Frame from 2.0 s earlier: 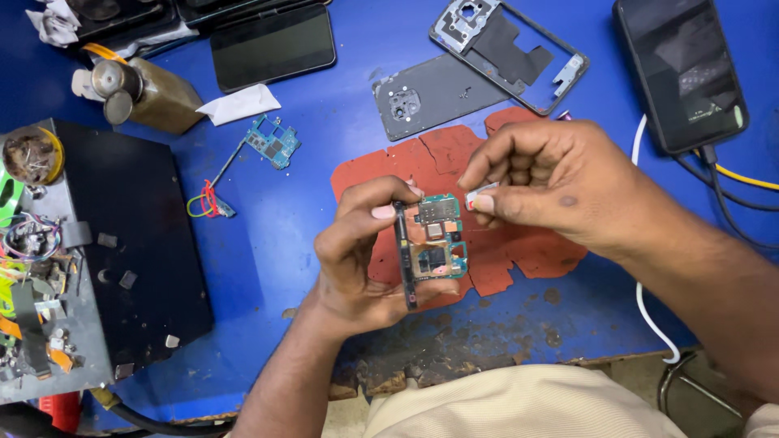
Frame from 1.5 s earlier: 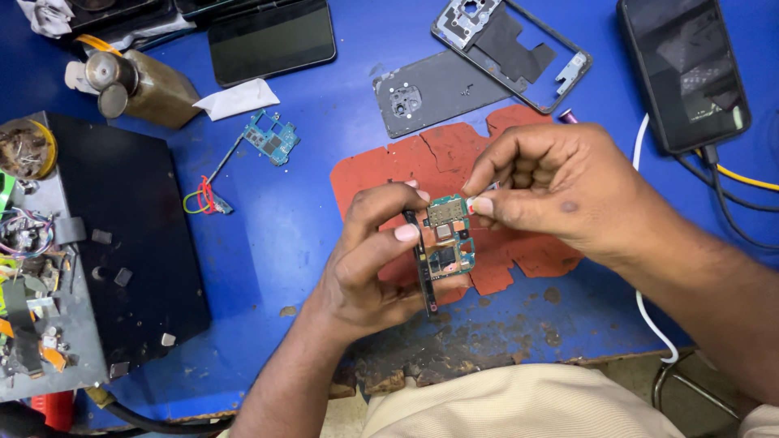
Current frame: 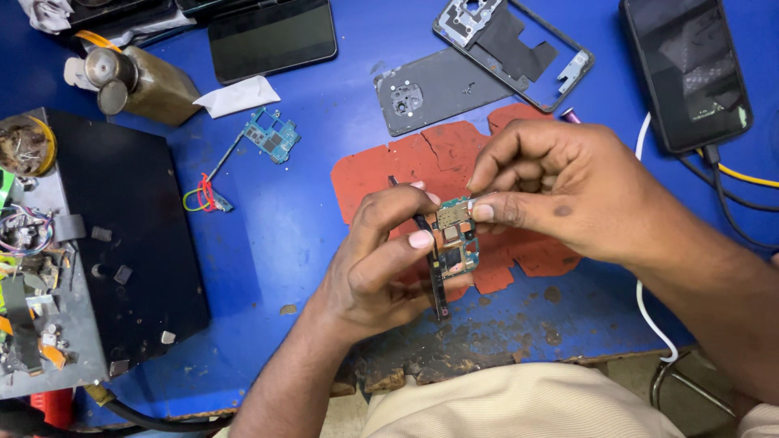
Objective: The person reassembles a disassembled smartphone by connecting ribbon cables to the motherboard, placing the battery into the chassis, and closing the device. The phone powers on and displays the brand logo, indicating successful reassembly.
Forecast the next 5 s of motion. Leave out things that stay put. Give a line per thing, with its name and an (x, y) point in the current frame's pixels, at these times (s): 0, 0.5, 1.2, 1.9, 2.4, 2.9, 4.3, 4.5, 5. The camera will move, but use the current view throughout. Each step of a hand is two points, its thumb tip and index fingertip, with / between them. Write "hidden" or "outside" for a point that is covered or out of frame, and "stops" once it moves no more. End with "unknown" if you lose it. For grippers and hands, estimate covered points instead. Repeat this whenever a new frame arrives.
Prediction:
opened realme smartphone: (442, 247) (441, 247) (430, 244) (429, 252) (435, 255) (439, 257) (379, 225) (359, 225) (377, 232)
left hand: (470, 280)/(422, 234) (468, 275)/(429, 236) (465, 281)/(396, 228) (463, 292)/(389, 227) (465, 290)/(401, 231) (469, 291)/(408, 235) (435, 279)/(319, 175) (293, 228)/(317, 138) (297, 190)/(361, 137)
right hand: (486, 206)/(478, 187) (480, 204)/(470, 172) (493, 183)/(476, 177) (497, 195)/(471, 185) (491, 199)/(470, 189) (491, 203)/(473, 195) (550, 102)/(551, 135) (533, 113)/(543, 156) (455, 201)/(431, 179)

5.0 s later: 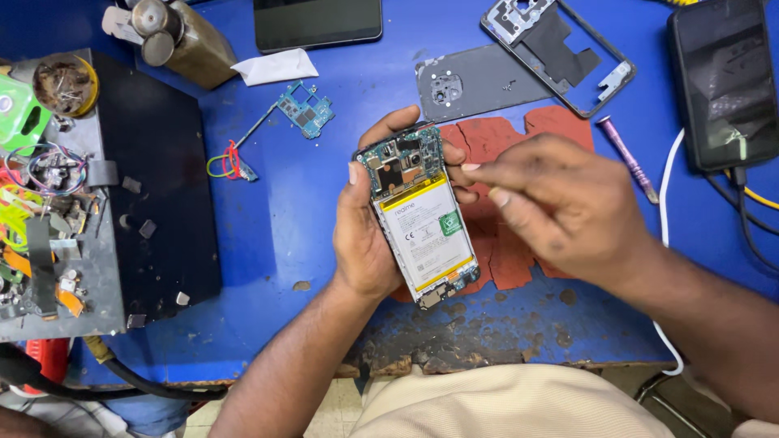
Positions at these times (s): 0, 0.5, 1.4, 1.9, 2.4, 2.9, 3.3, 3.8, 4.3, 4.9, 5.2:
opened realme smartphone: (417, 215) (418, 217) (413, 214) (383, 184) (411, 184) (411, 170) (411, 173) (396, 155) (402, 157) (404, 163) (425, 175)
black charging cable: (747, 237) (747, 237) (747, 237) (747, 237) (747, 237) outside outside outside (773, 219) (764, 226) (717, 219)
left hand: (347, 162)/(411, 119) (356, 171)/(414, 127) (354, 175)/(406, 124) (374, 212)/(347, 119) (441, 210)/(365, 118) (429, 196)/(344, 111) (429, 193)/(343, 115) (362, 147)/(345, 118) (369, 149)/(352, 116) (396, 167)/(343, 114) (447, 175)/(355, 110)
right hand: (497, 194)/(478, 169) (472, 215)/(439, 183) (469, 222)/(436, 173) (439, 272)/(449, 189) (448, 258)/(451, 191) (768, 164)/outside (740, 159)/outside (654, 212)/(685, 200) (509, 216)/(524, 205) (512, 210)/(522, 205) (492, 249)/(495, 158)

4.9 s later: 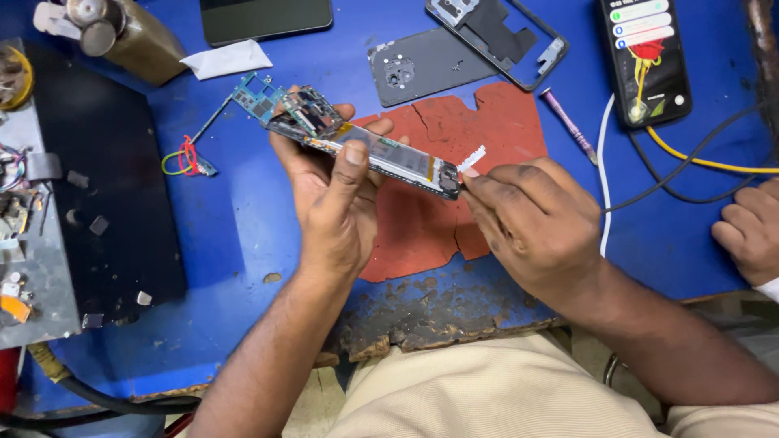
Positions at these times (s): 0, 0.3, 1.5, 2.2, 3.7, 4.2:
opened realme smartphone: (363, 146) (383, 157) (465, 210) (450, 215) (446, 158) (447, 159)
black charging cable: (676, 173) (639, 167) (644, 138) (630, 147) (641, 168) (641, 168)
left hand: (356, 148)/(298, 99) (406, 155)/(311, 94) (408, 207)/(413, 163) (409, 192)/(409, 152) (358, 143)/(384, 125) (357, 143)/(384, 125)
right hand: (468, 187)/(477, 179) (452, 225)/(450, 136) (546, 186)/(494, 198) (505, 239)/(466, 181) (468, 201)/(464, 144) (468, 202)/(463, 143)

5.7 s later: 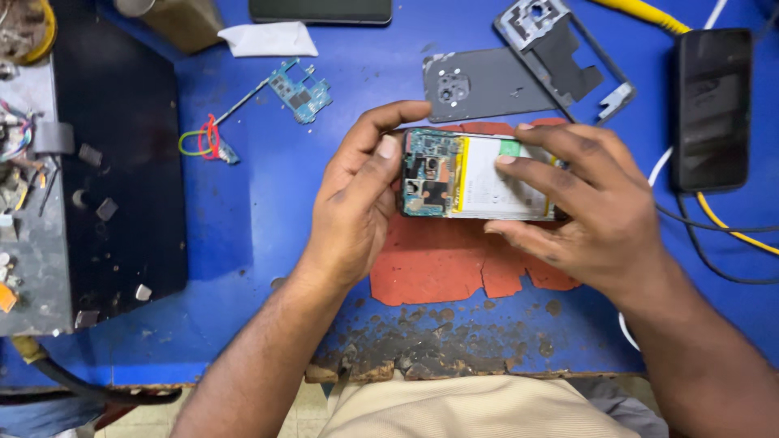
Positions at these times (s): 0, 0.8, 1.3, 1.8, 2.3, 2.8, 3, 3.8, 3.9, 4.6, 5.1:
opened realme smartphone: (481, 176) (462, 194) (459, 199) stops
left hand: (392, 135)/(427, 103) (398, 134)/(433, 146) (436, 164)/(426, 153) (485, 216)/(486, 203) (474, 222)/(483, 212) (475, 216)/(474, 206) (474, 219)/(477, 205) (456, 217)/(452, 215) (443, 213)/(438, 213) (407, 140)/(401, 141) (431, 171)/(419, 156)
right hand: (490, 226)/(505, 157) (565, 176)/(573, 176) (593, 176)/(570, 180) (526, 222)/(516, 224) (507, 222)/(497, 221) (496, 221)/(487, 216) (498, 220)/(487, 215) (487, 236)/(467, 217) (490, 235)/(476, 213) (553, 182)/(550, 170) (539, 207)/(539, 195)

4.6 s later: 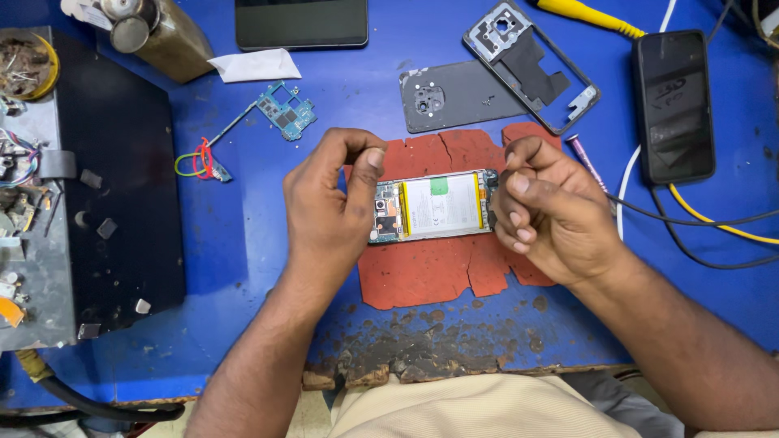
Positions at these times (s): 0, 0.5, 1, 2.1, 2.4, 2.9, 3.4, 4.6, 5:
opened realme smartphone: (431, 207) (431, 207) (432, 206) (468, 172) (461, 175) (449, 178) (460, 185) (507, 206) (510, 181)
black charging cable: (669, 220) (669, 220) (669, 220) (672, 197) (667, 200) (671, 198) (664, 198) (672, 190) (666, 191)
left hand: (377, 148)/(372, 149) (400, 175)/(389, 162) (357, 155)/(372, 145) (365, 160)/(394, 105) (409, 181)/(400, 110) (408, 185)/(400, 125) (418, 203)/(414, 136) (442, 257)/(425, 169) (420, 245)/(414, 140)
right hand: (520, 178)/(516, 167) (507, 203)/(508, 192) (449, 244)/(447, 183) (532, 163)/(463, 179) (528, 158)/(454, 175) (479, 206)/(467, 185) (478, 230)/(468, 198) (501, 225)/(508, 206) (500, 231)/(494, 195)

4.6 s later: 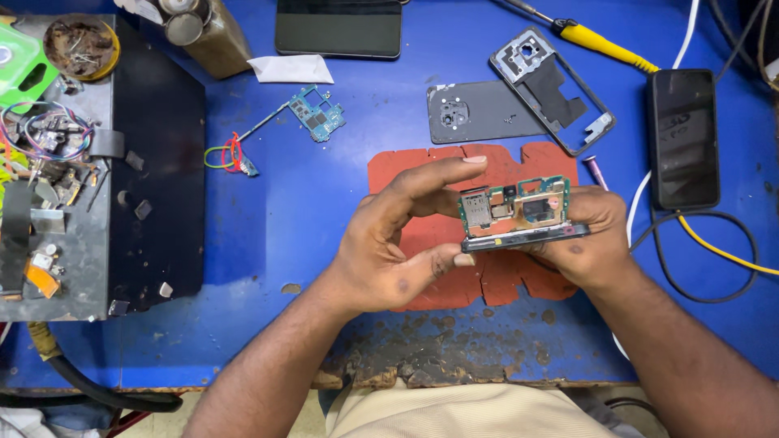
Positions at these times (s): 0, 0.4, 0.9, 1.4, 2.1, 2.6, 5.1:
opened realme smartphone: (521, 221) (527, 196) (481, 188) (446, 161) (449, 164) (468, 177) (449, 184)
black charging cable: (676, 215) (671, 215) (665, 229) (644, 233) (643, 231) (644, 230) (642, 249)
left hand: (468, 261)/(460, 176) (454, 246)/(449, 149) (453, 200)/(472, 188) (421, 167)/(443, 164) (434, 190)/(444, 161) (447, 200)/(460, 174) (397, 168)/(469, 158)
right hand: (515, 239)/(523, 220) (518, 242)/(514, 208) (490, 231)/(480, 200) (491, 241)/(466, 199) (486, 235)/(470, 199) (487, 227)/(473, 197) unknown

